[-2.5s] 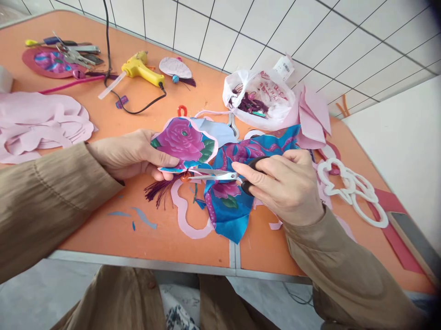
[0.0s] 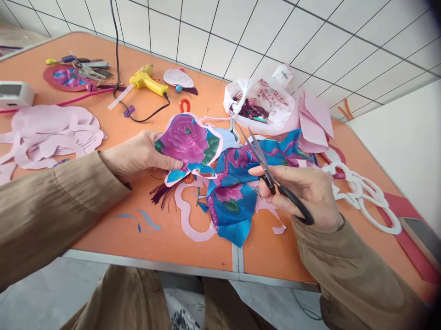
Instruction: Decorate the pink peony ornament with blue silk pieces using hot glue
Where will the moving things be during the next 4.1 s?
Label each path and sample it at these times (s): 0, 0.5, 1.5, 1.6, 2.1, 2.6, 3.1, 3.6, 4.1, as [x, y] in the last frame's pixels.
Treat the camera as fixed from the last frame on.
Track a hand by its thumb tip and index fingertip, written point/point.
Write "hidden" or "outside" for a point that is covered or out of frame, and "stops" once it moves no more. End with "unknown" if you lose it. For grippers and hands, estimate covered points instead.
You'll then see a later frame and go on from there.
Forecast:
pink peony fabric ornament: [188, 143] [186, 136] [183, 130] stops
black-handled scissors: [267, 174] [252, 188] [246, 182] stops
left hand: [188, 172]/[186, 155] [191, 166]/[187, 151] [190, 161]/[183, 147] [190, 160]/[183, 146] [189, 161]/[186, 147] [189, 161]/[185, 147] [189, 163]/[186, 146] [188, 160]/[185, 146] [186, 163]/[185, 146]
right hand: [259, 193]/[249, 174] [245, 199]/[234, 184] [244, 194]/[240, 180] [245, 194]/[241, 179] [258, 188]/[245, 176] [258, 190]/[245, 177] [260, 187]/[245, 176] stops

